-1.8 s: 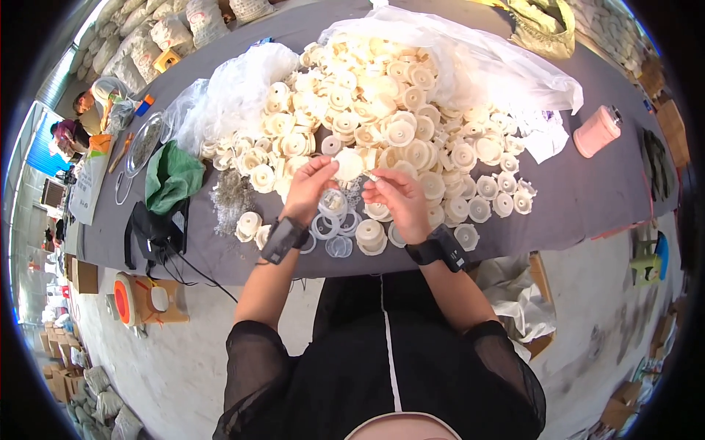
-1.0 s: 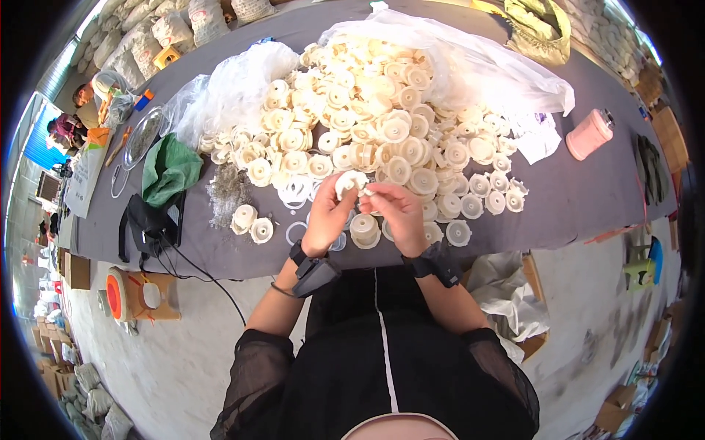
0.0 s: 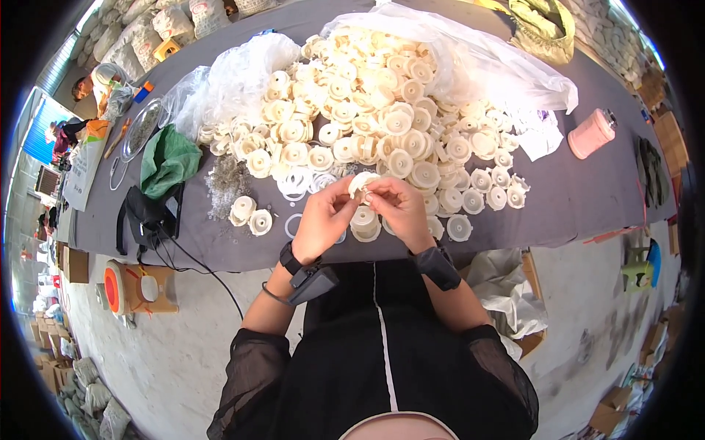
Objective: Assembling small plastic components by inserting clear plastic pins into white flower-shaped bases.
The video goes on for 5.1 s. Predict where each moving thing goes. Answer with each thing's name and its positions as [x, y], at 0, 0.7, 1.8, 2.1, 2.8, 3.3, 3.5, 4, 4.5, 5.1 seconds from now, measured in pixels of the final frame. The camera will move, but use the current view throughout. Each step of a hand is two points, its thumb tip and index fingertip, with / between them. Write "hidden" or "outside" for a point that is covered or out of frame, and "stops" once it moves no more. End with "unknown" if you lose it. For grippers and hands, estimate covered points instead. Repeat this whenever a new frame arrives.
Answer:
white flower-shaped plastic base: [365, 185] [368, 198] [371, 211] [345, 243] [347, 250] [346, 251] [348, 251] [353, 246] [412, 142] hidden
left hand: [358, 201]/[363, 181] [360, 214]/[363, 189] [218, 208]/[215, 205] [329, 233]/[333, 227] [333, 246]/[339, 237] [339, 268]/[341, 241] [338, 263]/[340, 247] [345, 258]/[338, 238] [314, 187]/[314, 177] [334, 188]/[333, 181]
right hand: [371, 200]/[368, 186] [368, 205]/[366, 190] [372, 215]/[373, 202] [356, 242]/[349, 234] [358, 249]/[351, 238] [359, 250]/[353, 242] [357, 250]/[357, 241] [363, 241]/[363, 233] [418, 153]/[434, 130] [359, 194]/[358, 182]

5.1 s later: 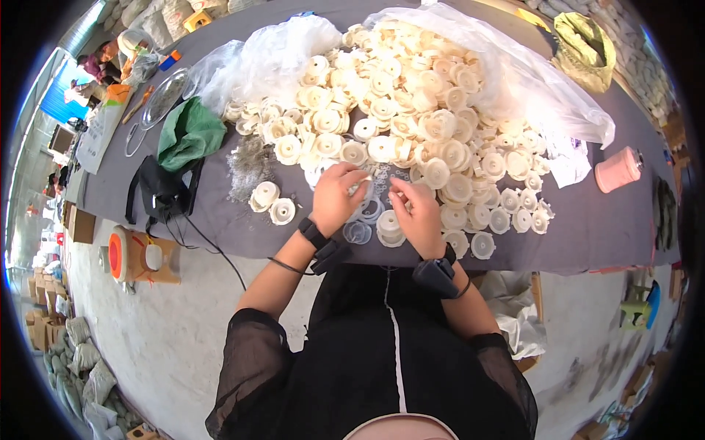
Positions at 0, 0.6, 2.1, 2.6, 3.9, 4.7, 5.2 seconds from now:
small clear plastic pin: hidden [398, 191] [367, 190] [368, 189] [371, 188] [411, 184] [407, 168]
left hand: [367, 186]/[368, 179] [236, 188]/[235, 185] [352, 191]/[353, 182] [349, 187]/[352, 178] [359, 193]/[360, 184] [387, 112]/[380, 98] [382, 139]/[375, 136]
right hand: [394, 197]/[394, 184] [403, 196]/[398, 188] [376, 189]/[369, 184] [374, 187]/[366, 180] [379, 190]/[370, 183] [416, 189]/[410, 178] [414, 177]/[410, 164]

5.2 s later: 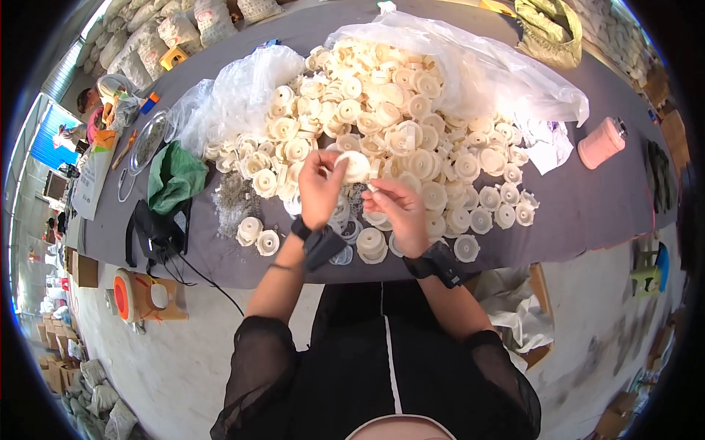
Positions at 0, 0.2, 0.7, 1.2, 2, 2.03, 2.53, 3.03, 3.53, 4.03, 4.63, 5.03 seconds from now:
white flower-shaped plastic base: [352, 166] [355, 189] [356, 213] [381, 210] [393, 220] [391, 222] [369, 257] [370, 260] [366, 271] [362, 277] [429, 150] [418, 160]
small clear plastic pin: [371, 187] [357, 199] hidden hidden hidden hidden hidden hidden hidden hidden hidden hidden
left hand: [345, 162]/[338, 160] [344, 199]/[336, 198] [341, 226]/[334, 225] [310, 219]/[311, 212] [351, 199]/[351, 198] [350, 199]/[351, 198] [356, 249]/[360, 244] [353, 259]/[360, 247] [357, 287]/[356, 258] [357, 287]/[356, 268] [333, 225]/[333, 213] [350, 192]/[350, 185]
right hand: [379, 194]/[374, 182] [364, 205]/[357, 194] [358, 222]/[362, 199] [381, 214]/[375, 202] [395, 221]/[395, 208] [393, 223]/[393, 211] [379, 259]/[376, 248] [378, 261]/[376, 250] [379, 269]/[376, 262] [376, 272]/[375, 269] [434, 173]/[449, 151] [416, 200]/[422, 179]

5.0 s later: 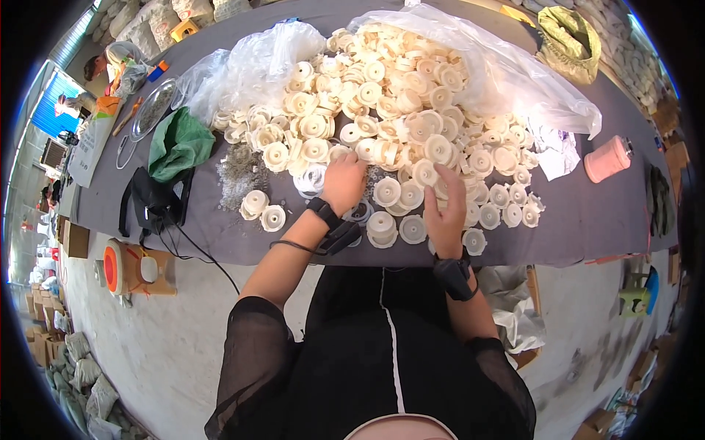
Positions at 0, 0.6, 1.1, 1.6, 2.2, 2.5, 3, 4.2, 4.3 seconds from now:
small clear plastic pin: hidden [376, 175] [395, 179] [384, 191] [377, 200] [372, 203] [377, 193] hidden hidden
left hand: [363, 174]/[364, 167] [374, 182]/[375, 172] [364, 174]/[361, 165] [356, 208]/[357, 200] [367, 207]/[372, 195] [366, 202]/[364, 180] [333, 179]/[335, 167] [361, 199]/[353, 193] [361, 200]/[353, 195]
right hand: [433, 187]/[442, 167] [382, 182]/[382, 170] [399, 184]/[396, 176] [390, 195]/[386, 187] [387, 201]/[380, 196] [377, 208]/[372, 200] [385, 196]/[378, 189] [375, 204]/[381, 187] [376, 203]/[383, 185]

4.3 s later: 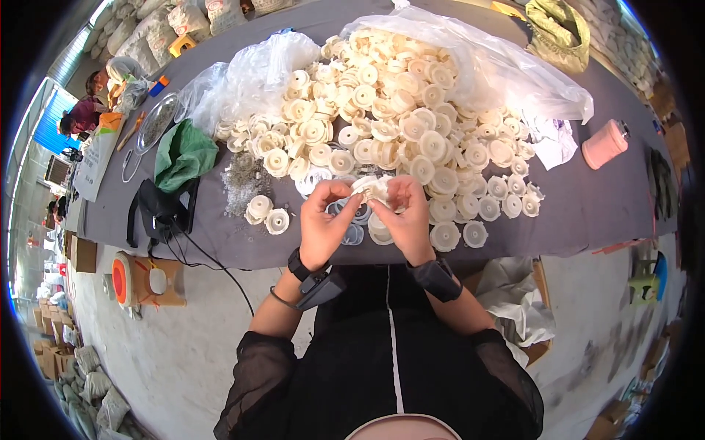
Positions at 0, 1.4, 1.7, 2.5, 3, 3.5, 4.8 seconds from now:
white flower-shaped plastic base: [371, 189] [393, 205] [387, 211] [384, 210] [383, 216] [387, 244] [386, 248]
left hand: [359, 198]/[351, 193] [359, 183]/[357, 182] [359, 180]/[356, 177] [350, 183]/[354, 177] [365, 195]/[368, 183] [375, 232]/[374, 218] [376, 258]/[378, 235]
right hand: [374, 200]/[380, 183] [394, 209]/[399, 200] [389, 215]/[395, 203] [388, 214]/[394, 205] [391, 220]/[396, 208] [397, 243]/[395, 231] [396, 243]/[399, 234]

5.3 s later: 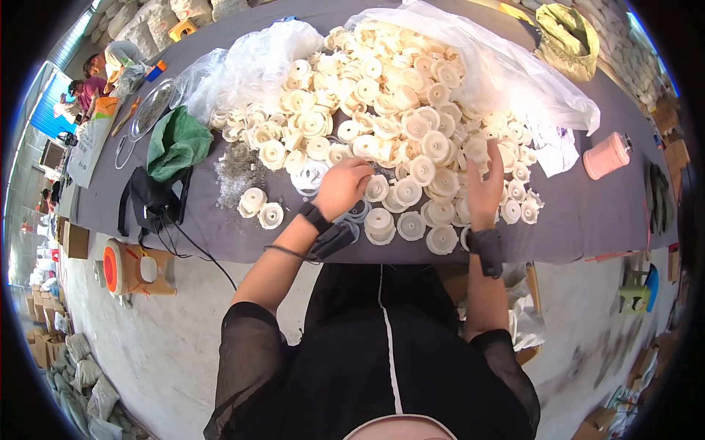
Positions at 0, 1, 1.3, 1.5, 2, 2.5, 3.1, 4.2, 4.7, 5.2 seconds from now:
small clear plastic pin: hidden [392, 165] [408, 173] [404, 177] [400, 185] [382, 192] [386, 192] [384, 195] [433, 190] [403, 182]
left hand: [366, 178]/[370, 172] [375, 171]/[380, 156] [368, 170]/[368, 169] [364, 172]/[365, 170] [361, 171]/[363, 168] [340, 173]/[342, 162] [273, 177]/[276, 173] [375, 200]/[386, 175] [363, 91]/[369, 74] [359, 132]/[353, 128]
right hand: [471, 161]/[492, 143] [397, 170]/[392, 162] [413, 176]/[408, 168] [413, 180]/[406, 172] [407, 189]/[401, 182] [390, 196]/[387, 188] [392, 196]/[390, 189] [391, 199]/[384, 191] [438, 194]/[438, 186] [409, 187]/[407, 177]

